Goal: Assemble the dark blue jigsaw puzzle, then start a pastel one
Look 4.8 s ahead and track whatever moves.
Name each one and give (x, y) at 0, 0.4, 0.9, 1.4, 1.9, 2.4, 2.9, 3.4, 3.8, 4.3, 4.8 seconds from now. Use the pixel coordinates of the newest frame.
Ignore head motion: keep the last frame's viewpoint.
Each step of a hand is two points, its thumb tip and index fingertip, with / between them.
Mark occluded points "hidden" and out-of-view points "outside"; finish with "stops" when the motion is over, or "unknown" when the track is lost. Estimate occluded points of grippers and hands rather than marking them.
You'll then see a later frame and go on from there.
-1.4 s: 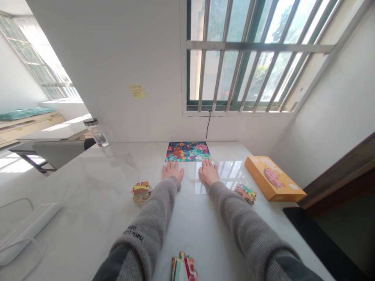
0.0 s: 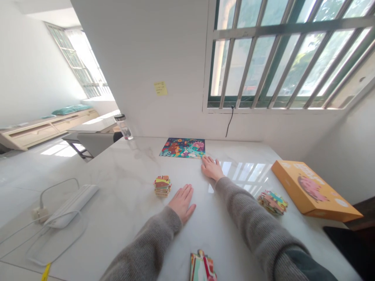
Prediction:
mint puzzle piece with red stripe: (203, 268) (203, 268) (203, 268) (203, 268) (203, 268) (203, 268) (203, 268) (203, 268) (203, 268) (206, 215) (203, 206)
left hand: (194, 205)/(193, 190) (193, 205)/(194, 189) (193, 205)/(194, 191) (194, 206)/(201, 202) (158, 187)/(161, 181) (157, 187)/(159, 184) (160, 186)/(161, 184) (188, 244)/(190, 241) outside (200, 227)/(199, 219) (199, 212)/(201, 207)
right hand: (203, 165)/(202, 158) (200, 164)/(200, 157) (216, 192)/(213, 181) (227, 213)/(219, 199) (227, 213)/(219, 201) (228, 213)/(220, 202) (229, 213)/(220, 202) (217, 240)/(208, 237) (220, 235)/(210, 228) (218, 226)/(209, 214) (209, 216)/(204, 211)

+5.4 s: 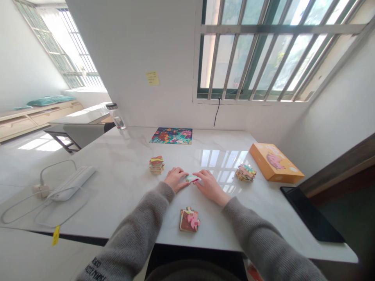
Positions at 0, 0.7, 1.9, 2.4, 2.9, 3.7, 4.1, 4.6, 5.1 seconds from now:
mint puzzle piece with red stripe: (192, 179) (192, 171) stops
brown and pink puzzle piece: (189, 220) (189, 220) (191, 220) (192, 220) (192, 220) (190, 177) (190, 176) (191, 181) (191, 191)
left hand: (188, 183)/(189, 176) (183, 170)/(187, 169) (190, 220)/(190, 214) (184, 229)/(187, 221) (185, 229)/(187, 221) (186, 176)/(185, 178) (186, 176)/(184, 176) (184, 186)/(185, 185) (187, 193)/(187, 190)
right hand: (196, 182)/(192, 176) (196, 168)/(195, 172) (196, 175)/(192, 171) (196, 174)/(193, 168) (197, 174)/(193, 168) (194, 177)/(194, 178) (194, 174)/(197, 181) (193, 187)/(194, 182) (195, 197)/(194, 195)

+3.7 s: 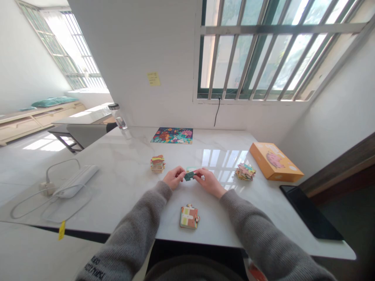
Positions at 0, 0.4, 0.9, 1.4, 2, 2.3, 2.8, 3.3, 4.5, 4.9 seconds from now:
brown and pink puzzle piece: (190, 176) (190, 175) (191, 179) (191, 189) stops
brown and yellow window puzzle piece: (189, 216) (189, 216) (189, 216) (189, 216) (189, 217) (189, 208) (192, 183) (197, 178) (211, 174) (217, 172)
left hand: (186, 174)/(185, 176) (186, 175)/(184, 174) (185, 184)/(185, 183) (187, 191)/(187, 188) (184, 225)/(188, 214) (184, 215)/(186, 205) (188, 187)/(188, 182) (190, 178)/(189, 178) (187, 178)/(192, 176) (187, 181)/(190, 182)
right hand: (194, 175)/(194, 177) (194, 172)/(197, 179) (193, 185)/(194, 181) (195, 195)/(194, 192) (195, 193)/(193, 191) (196, 190)/(193, 187) (199, 186)/(193, 180) (200, 175)/(201, 180) (209, 176)/(208, 173) (217, 173)/(216, 174)

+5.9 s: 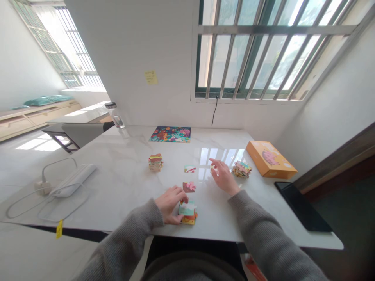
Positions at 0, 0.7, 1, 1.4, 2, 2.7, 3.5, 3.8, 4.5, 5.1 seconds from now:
pale mint puzzle piece: (187, 208) (191, 177) (195, 176) (195, 175) (214, 182) (217, 186) stops
yellow and orange puzzle piece: (189, 219) (189, 219) (189, 219) (189, 219) (189, 219) (188, 212) (188, 212) (188, 212) (195, 187) (198, 189)
left hand: (179, 215)/(185, 204) (188, 184)/(190, 174) (191, 178)/(190, 176) (193, 175)/(189, 173) (189, 181)/(190, 180) (185, 214)/(187, 204) (179, 221)/(185, 211) (179, 222)/(185, 210) (190, 194)/(191, 187) (186, 183)/(188, 179)
right hand: (213, 169)/(209, 161) (198, 181)/(195, 175) (199, 176)/(199, 177) (199, 172)/(200, 176) (223, 184)/(218, 185) (225, 185)/(219, 185) (222, 185)/(218, 183) (222, 183)/(218, 180) (202, 188)/(198, 189) (203, 190)/(202, 192)

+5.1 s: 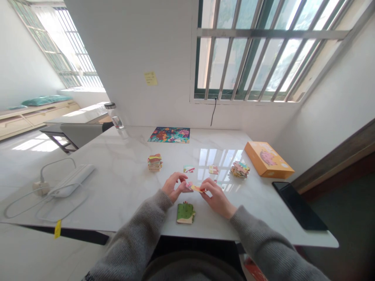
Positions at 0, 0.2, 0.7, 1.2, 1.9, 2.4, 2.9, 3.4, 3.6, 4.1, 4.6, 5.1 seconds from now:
brown and yellow window puzzle piece: (214, 170) (214, 170) (214, 170) (214, 170) (214, 170) (214, 170) (214, 170) (214, 170) (214, 170) (214, 170) (212, 169) (192, 190)
yellow and orange puzzle piece: (196, 189) (189, 206) (185, 212) stops
left hand: (184, 182)/(186, 179) (184, 182)/(186, 182) (185, 183)/(187, 184) (188, 174)/(192, 171) (184, 169)/(186, 166) (186, 191)/(191, 180) (186, 190)/(190, 181) (186, 190)/(190, 181) (186, 190)/(190, 181) (187, 190)/(191, 182) (187, 189)/(190, 181) (186, 182)/(187, 178)
right hand: (201, 190)/(200, 192) (196, 206)/(193, 212) (192, 215)/(188, 218) (212, 181)/(207, 183) (220, 183)/(217, 178) (216, 185)/(217, 178) (220, 192)/(211, 185) (215, 191)/(214, 183) (217, 190)/(215, 183) (217, 191)/(215, 183) (213, 172)/(210, 170) (196, 192)/(193, 187)

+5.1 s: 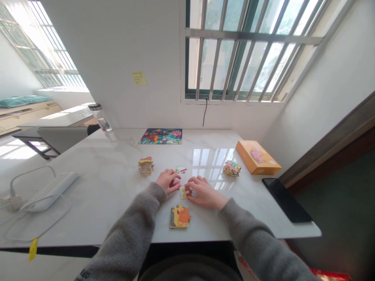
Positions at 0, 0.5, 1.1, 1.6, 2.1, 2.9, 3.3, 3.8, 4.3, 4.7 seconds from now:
mint puzzle piece with red stripe: (181, 170) (181, 170) (180, 168) (178, 164) (177, 162) (175, 162) (170, 160) stops
pale mint puzzle piece: (207, 190) (206, 190) (199, 164) (198, 163) (202, 161) (202, 161) (204, 160) stops
left hand: (180, 185)/(180, 180) (175, 177)/(181, 172) (178, 168)/(179, 166) (179, 171)/(182, 167) (178, 171)/(180, 166) (180, 170)/(179, 163) (176, 168)/(173, 162) (176, 169)/(174, 162) (171, 189)/(176, 178) (170, 196)/(172, 183)
right hand: (190, 195)/(186, 189) (213, 191)/(208, 192) (204, 164)/(198, 164) (196, 172)/(194, 166) (199, 170)/(198, 164) (200, 168)/(198, 163) (202, 166)/(201, 161) (202, 166)/(201, 161) (191, 179)/(188, 173) (185, 203)/(184, 187)

